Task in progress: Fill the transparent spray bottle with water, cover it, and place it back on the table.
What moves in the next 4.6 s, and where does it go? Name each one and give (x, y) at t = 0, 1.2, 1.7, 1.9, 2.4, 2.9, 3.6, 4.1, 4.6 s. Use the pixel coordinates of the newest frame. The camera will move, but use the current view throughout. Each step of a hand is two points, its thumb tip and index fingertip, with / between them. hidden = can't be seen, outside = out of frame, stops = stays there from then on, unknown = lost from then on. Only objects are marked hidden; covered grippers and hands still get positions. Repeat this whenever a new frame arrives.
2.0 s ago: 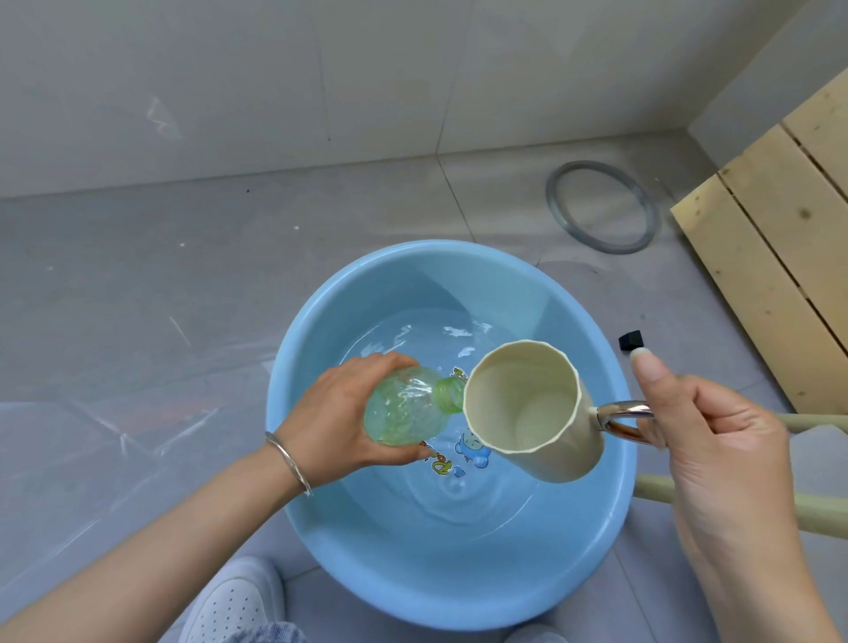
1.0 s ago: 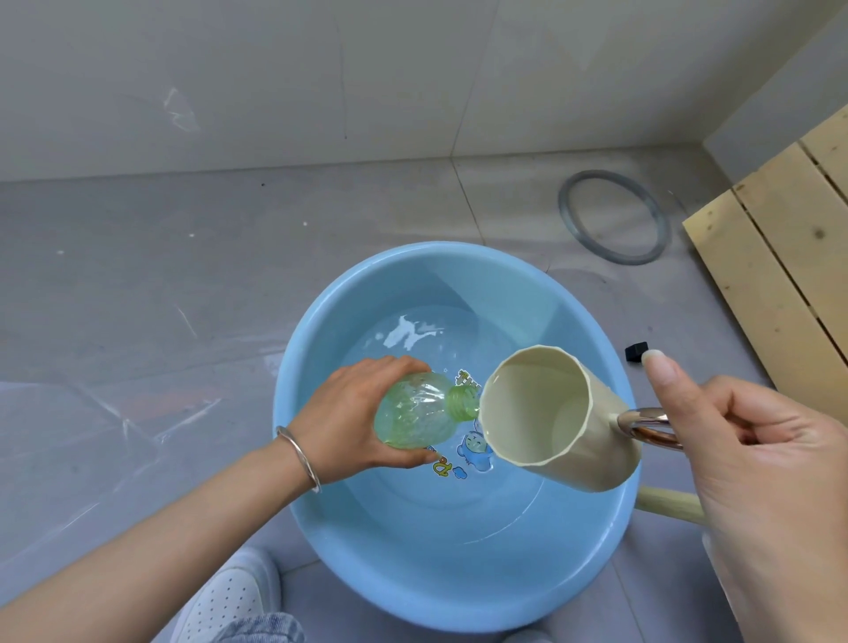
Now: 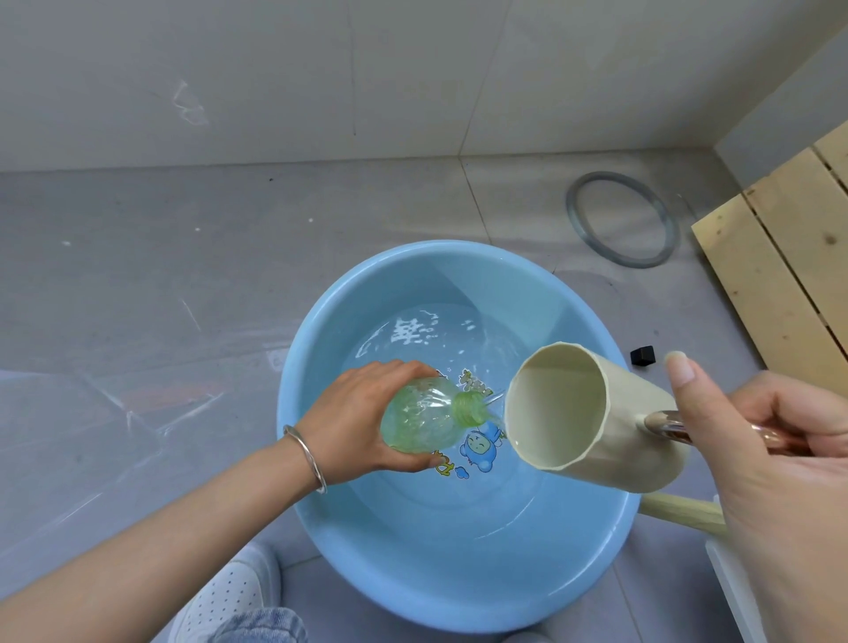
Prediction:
transparent light green bottle: hidden hidden (425, 421) (424, 422) (414, 414) (373, 376) (363, 357) (371, 366) (408, 409)
cream mug with metal handle: hidden hidden hidden hidden (542, 394) (528, 406) (395, 460) (463, 455) (543, 412)

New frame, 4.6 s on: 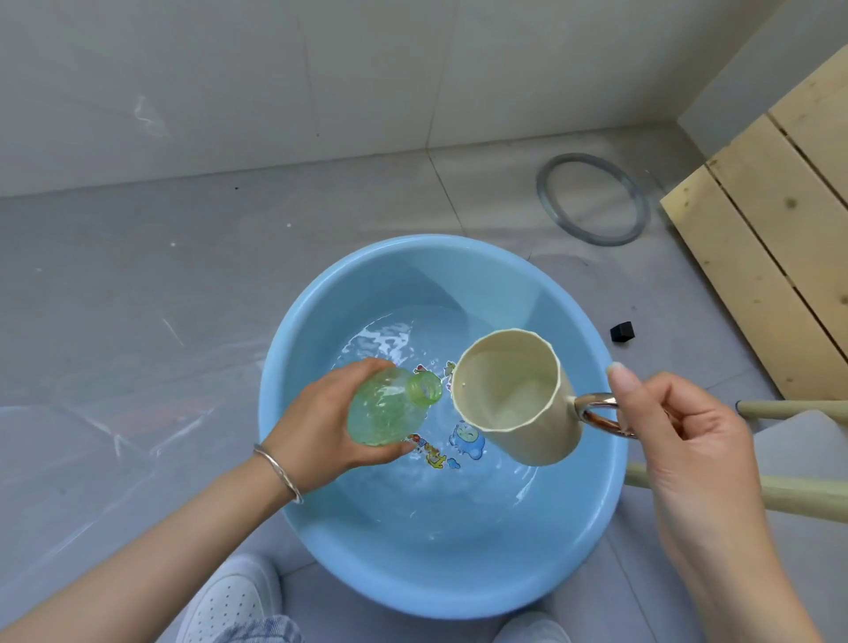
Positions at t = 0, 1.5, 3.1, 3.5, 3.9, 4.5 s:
transparent light green bottle: (388, 407) (393, 416) (394, 415) (373, 404) (351, 378) (326, 320)
cream mug with metal handle: (517, 398) hidden (509, 363) (505, 371) (493, 349) (363, 436)
left hand: (421, 445)/(400, 370) (424, 453)/(406, 378) (427, 452)/(408, 376) (413, 438)/(389, 369) (394, 406)/(368, 343) (374, 337)/(344, 283)

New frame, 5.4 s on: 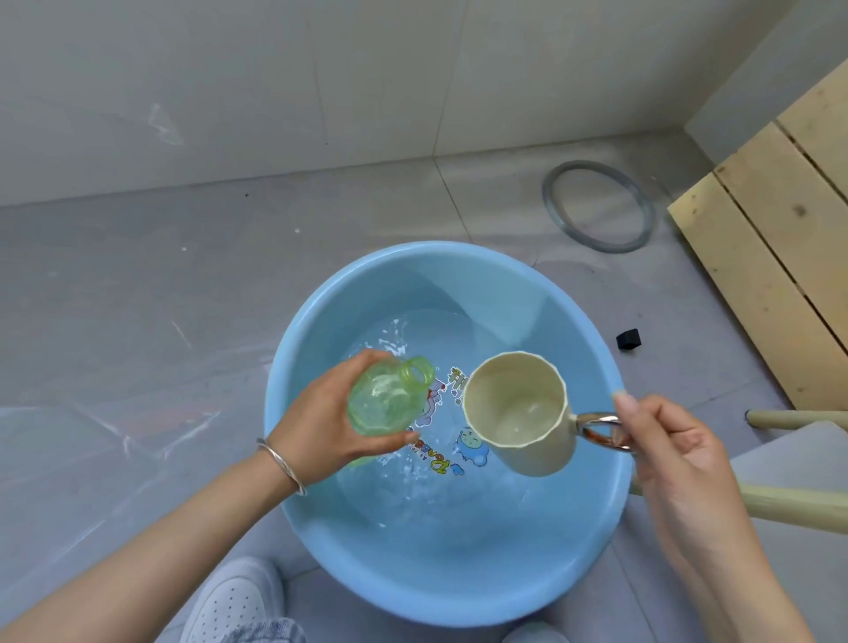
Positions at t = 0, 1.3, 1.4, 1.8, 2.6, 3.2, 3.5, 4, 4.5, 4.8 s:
transparent light green bottle: (387, 399) hidden hidden hidden hidden hidden (391, 417) (394, 412) (400, 375) (553, 305)
cream mug with metal handle: (519, 412) hidden hidden hidden hidden hidden (533, 407) (552, 375) (559, 406) hidden

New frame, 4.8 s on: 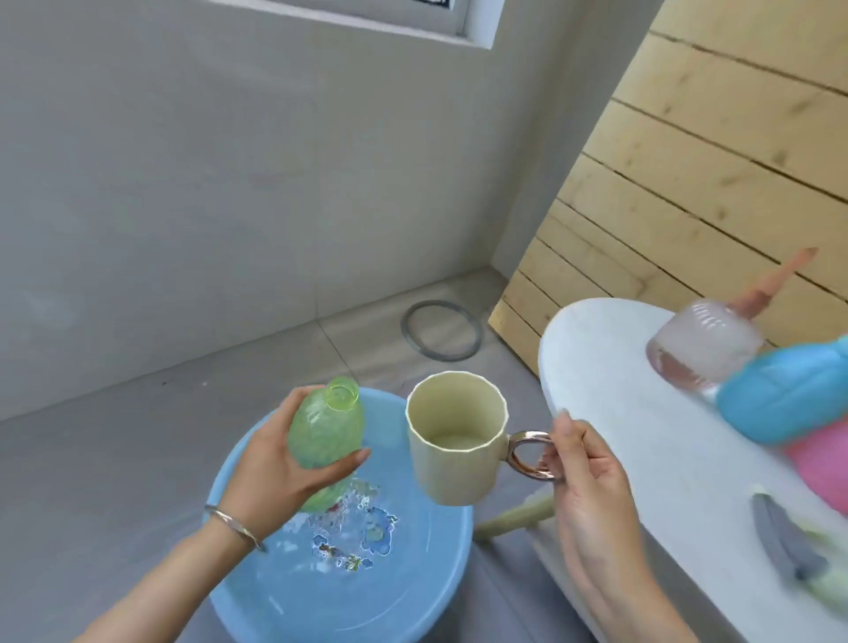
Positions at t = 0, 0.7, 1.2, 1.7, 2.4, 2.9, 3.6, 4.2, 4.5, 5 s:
transparent light green bottle: (326, 437) (512, 405) (725, 466) outside outside outside outside outside outside outside
cream mug with metal handle: (457, 437) (666, 393) (684, 400) stops
gray and mint spray head: (791, 544) (791, 544) (791, 544) outside hidden hidden hidden outside outside outside
left hand: (372, 462)/(343, 402) (592, 435)/(527, 350) outside/(727, 397) outside outside outside outside outside outside outside
right hand: (569, 410)/(553, 457) (751, 411)/(722, 428) (827, 511)/(830, 497) outside unknown

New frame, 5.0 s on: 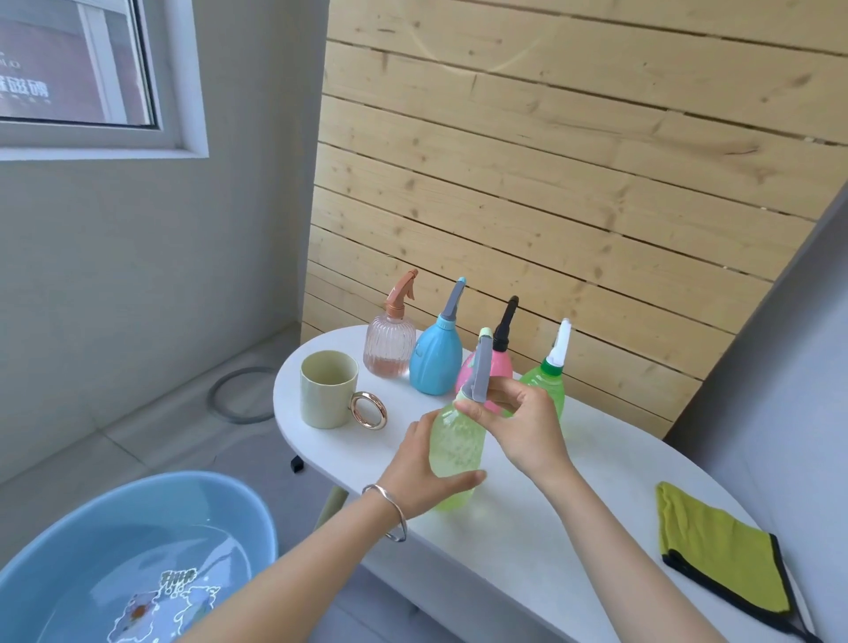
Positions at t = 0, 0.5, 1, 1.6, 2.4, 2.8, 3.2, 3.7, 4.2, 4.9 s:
gray and mint spray head: (478, 367) (492, 372) (495, 368) (494, 374) (492, 388) (500, 389) (498, 390) (499, 393) (498, 393) (489, 397)
left hand: (489, 477)/(454, 411) (492, 469)/(461, 427) (495, 469)/(462, 428) (491, 413)/(478, 404) (488, 414)/(479, 409) (482, 410)/(462, 392) (480, 450)/(469, 407) (489, 461)/(468, 415) (485, 462)/(471, 413) (484, 455)/(463, 415)
right hand: (454, 401)/(463, 380) (460, 394)/(485, 391) (471, 397)/(474, 383) (484, 404)/(497, 385) (481, 362)/(521, 388) (505, 414)/(493, 400) (469, 405)/(472, 393) (457, 407)/(475, 383) (466, 403)/(484, 389) (472, 404)/(468, 391)

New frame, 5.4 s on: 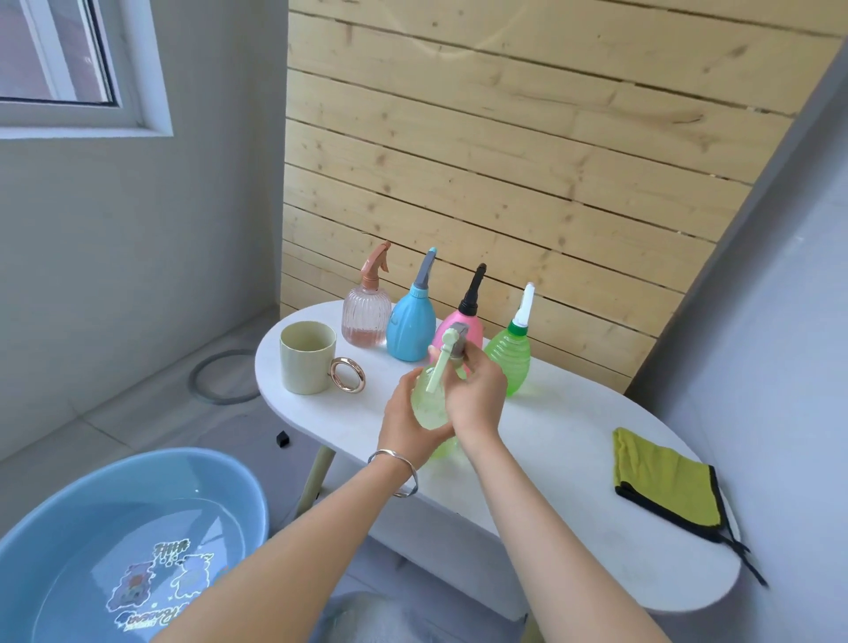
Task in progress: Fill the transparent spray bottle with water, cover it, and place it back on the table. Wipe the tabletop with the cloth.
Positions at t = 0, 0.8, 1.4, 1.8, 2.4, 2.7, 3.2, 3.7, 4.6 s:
transparent light green bottle: (432, 404) (530, 379) (566, 370) (556, 379) stops
cream mug with metal handle: (307, 357) (307, 357) (307, 357) (307, 357) (307, 357) (307, 357) (307, 357) (299, 342) (224, 326)
gray and mint spray head: (452, 345) (609, 261) (600, 298) (590, 308) (591, 311) (591, 311) (591, 311) (591, 311) hidden
yellow-green cloth with black trim: (666, 481) (666, 481) (666, 481) (666, 481) (666, 481) (642, 466) (461, 449) (417, 422) (278, 333)
left hand: (466, 420)/(432, 378) (547, 347)/(548, 360) (518, 385)/(497, 346) (527, 388)/(503, 351) (522, 410)/(501, 373) (473, 413)/(455, 391) (366, 376)/(370, 387) (330, 353)/(343, 365) (231, 344)/(241, 363)
right hand: (436, 349)/(439, 354) (590, 302)/(579, 292) (575, 316)/(586, 312) (564, 326)/(575, 323) (636, 431)/(665, 420) (588, 468)/(607, 449) (434, 465)/(440, 425) (397, 442)/(413, 408) (267, 352)/(272, 333)

